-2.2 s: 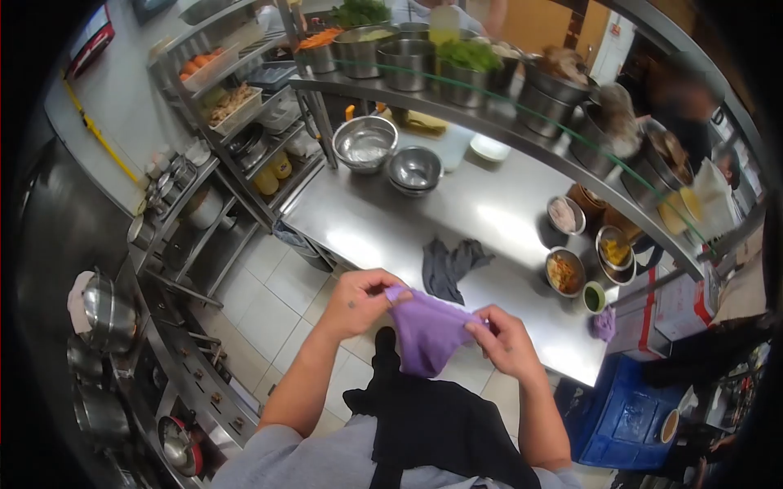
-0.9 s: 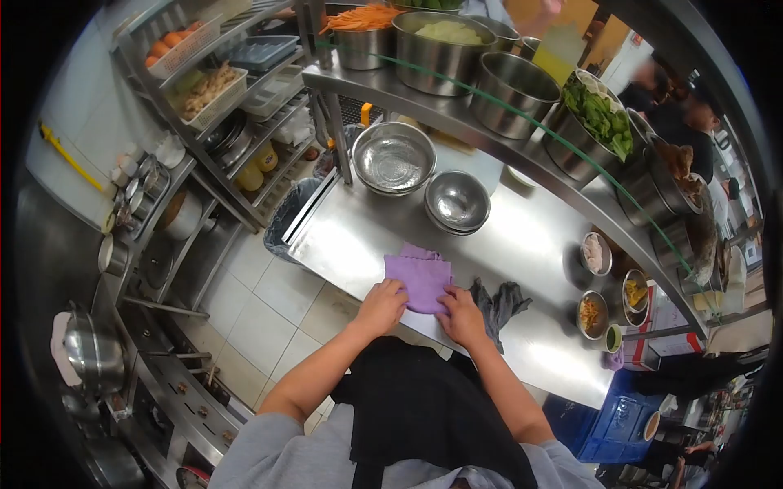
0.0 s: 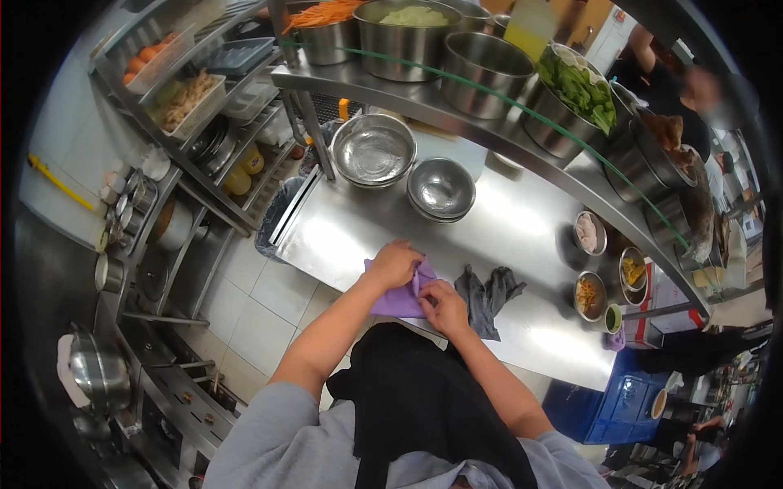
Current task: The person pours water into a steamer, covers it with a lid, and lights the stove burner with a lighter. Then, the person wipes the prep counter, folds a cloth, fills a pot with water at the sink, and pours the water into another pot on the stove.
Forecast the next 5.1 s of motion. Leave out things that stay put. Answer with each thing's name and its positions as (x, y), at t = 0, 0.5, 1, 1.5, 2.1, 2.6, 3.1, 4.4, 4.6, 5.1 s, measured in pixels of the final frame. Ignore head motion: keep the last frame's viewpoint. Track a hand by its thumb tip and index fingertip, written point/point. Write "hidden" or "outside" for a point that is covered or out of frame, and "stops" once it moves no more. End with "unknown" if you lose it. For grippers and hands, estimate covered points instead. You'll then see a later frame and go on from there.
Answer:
purple cloth: (401, 297) (405, 282) (410, 278) (413, 273) (404, 282) (405, 277) (379, 239) (411, 265) (354, 233) (344, 242)
dark gray rag: (486, 297) (486, 297) (486, 297) (486, 297) (486, 297) (486, 297) (486, 297) (470, 277) (494, 297) (592, 361)
left hand: (411, 262)/(419, 252) (379, 270)/(379, 256) (384, 290)/(382, 273) (398, 293)/(405, 275) (366, 302)/(371, 292) (369, 299)/(373, 291) (391, 262)/(399, 242) (425, 289)/(422, 260) (371, 251)/(360, 226) (458, 298)/(454, 277)
right hand: (424, 301)/(426, 295) (430, 291)/(434, 288) (441, 277)/(449, 270) (429, 289)/(428, 282) (429, 324)/(426, 317) (423, 314)/(425, 300) (464, 297)/(466, 290) (453, 295)/(468, 276) (488, 314)/(500, 300) (577, 362)/(586, 358)

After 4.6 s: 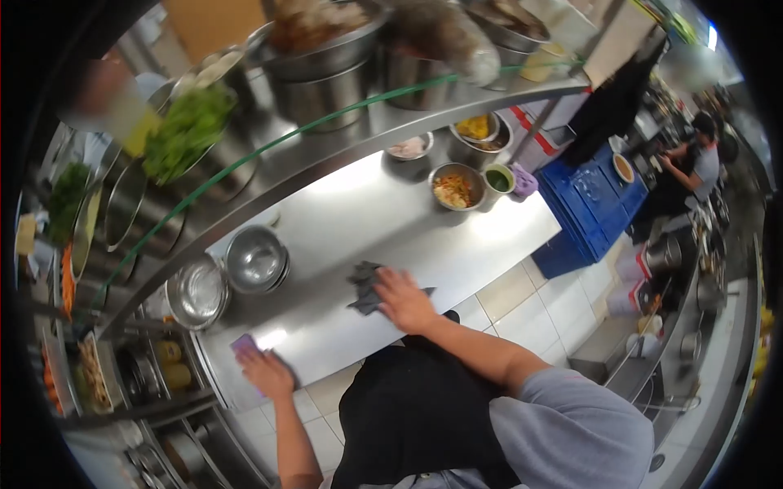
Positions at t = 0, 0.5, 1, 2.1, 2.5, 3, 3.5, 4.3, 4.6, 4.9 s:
purple cloth: (522, 182) (522, 182) (522, 182) (519, 218) (525, 236) (513, 204) (499, 261) (460, 263) (463, 274) (444, 241)
dark gray rag: (373, 289) (520, 229) (480, 246) (386, 256) stops
left hand: (268, 353)/(245, 347) (348, 323)/(329, 312) (476, 269)/(466, 248) (538, 203)/(536, 195) (530, 181)/(521, 172) (453, 146)/(482, 151) (432, 272)/(420, 257) (491, 265)/(483, 255) (483, 263)/(483, 253) (436, 265)/(443, 250)
right hand: (383, 306)/(380, 285) (506, 243)/(511, 232) (543, 204)/(545, 191) (563, 239)/(560, 227) (586, 241)/(597, 238) (614, 195)/(598, 182) (577, 252)/(572, 247) (505, 250)/(495, 244) (497, 273)/(489, 250) (503, 249)/(503, 242)

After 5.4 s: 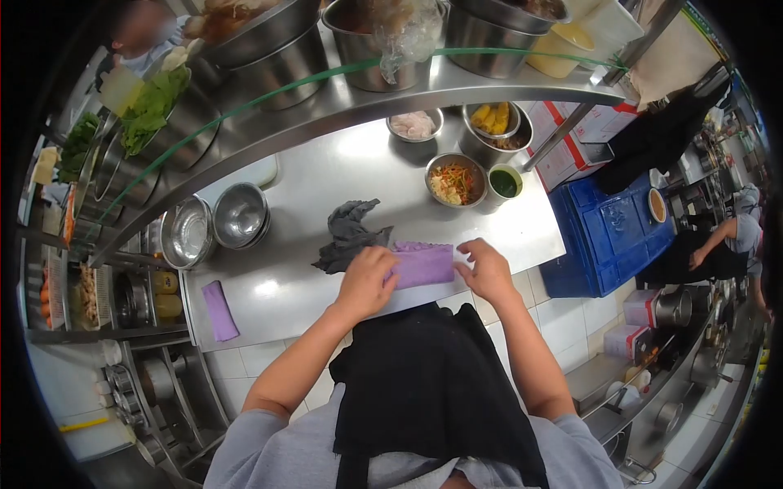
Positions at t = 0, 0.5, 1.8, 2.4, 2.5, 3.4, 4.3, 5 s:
purple cloth: (423, 264) (423, 261) (368, 113) stops
dark gray rag: (350, 237) (350, 237) (428, 280) (404, 298) (406, 295) (560, 198) (532, 208) (532, 208)
left hand: (396, 278)/(399, 259) (424, 275)/(428, 241) (421, 296)/(434, 266) (397, 329)/(409, 300) (402, 329)/(414, 298) (565, 222)/(580, 199) (517, 306)/(528, 293) (514, 306)/(522, 295)
right hand: (456, 266)/(463, 249) (434, 269)/(438, 258) (428, 400)/(428, 402) (358, 446)/(358, 448) (356, 448)/(357, 449) (461, 408)/(456, 408) (391, 415)/(384, 413) (367, 396)/(367, 398)

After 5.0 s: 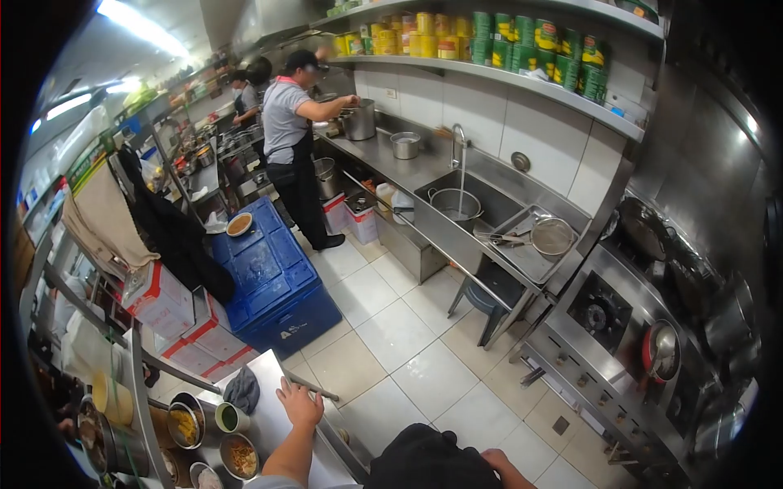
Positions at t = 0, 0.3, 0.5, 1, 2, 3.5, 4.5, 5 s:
right hand: (476, 461)/(480, 459) (480, 450)/(485, 456) (487, 446)/(492, 451) (485, 433)/(488, 437) (476, 448)/(482, 451) stops

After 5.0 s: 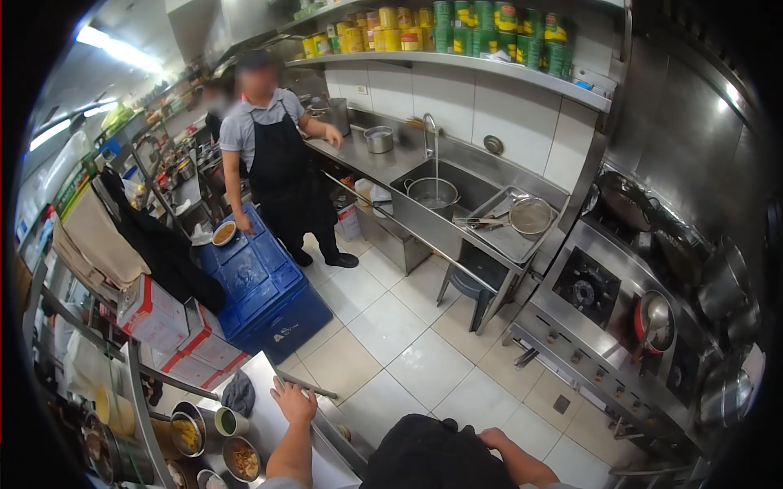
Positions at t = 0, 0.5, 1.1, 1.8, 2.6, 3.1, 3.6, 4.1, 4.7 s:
right hand: (473, 436)/(480, 441) (474, 438)/(479, 441) (473, 439)/(479, 443) (373, 308)/(394, 316) (322, 259)/(342, 273) (415, 440)/(417, 440) (434, 441)/(433, 445) (475, 440)/(480, 447) (466, 435)/(472, 438)

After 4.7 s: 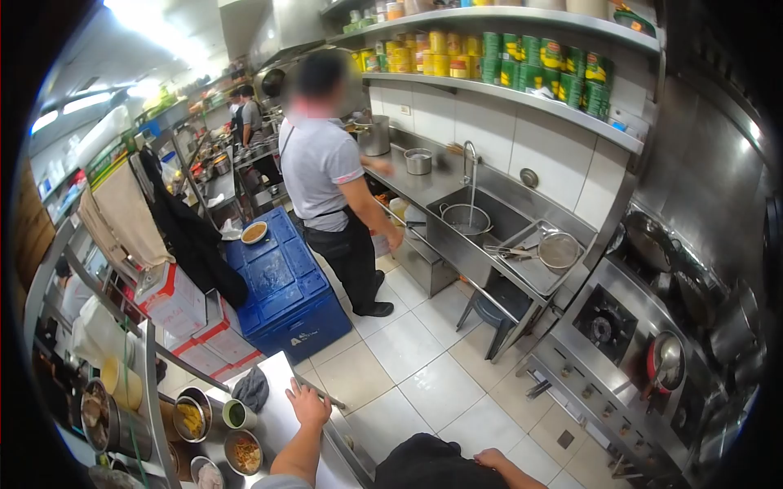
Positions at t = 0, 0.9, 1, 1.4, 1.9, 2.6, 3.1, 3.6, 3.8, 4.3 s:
left hand: (327, 398)/(314, 395) (327, 398)/(313, 394) (327, 398)/(315, 393) (327, 397)/(316, 392) (326, 396)/(316, 391) (366, 351)/(363, 360) (348, 295)/(342, 306) (330, 278)/(336, 288) (308, 235)/(314, 238) (286, 196)/(290, 195)
right hand: (472, 458)/(476, 462) (474, 461)/(477, 462) (470, 460)/(475, 461) (473, 444)/(477, 446) (465, 401)/(473, 404) (402, 350)/(406, 354) (425, 290)/(430, 296) (396, 255)/(398, 260) (399, 251)/(400, 255) (376, 247)/(380, 253)

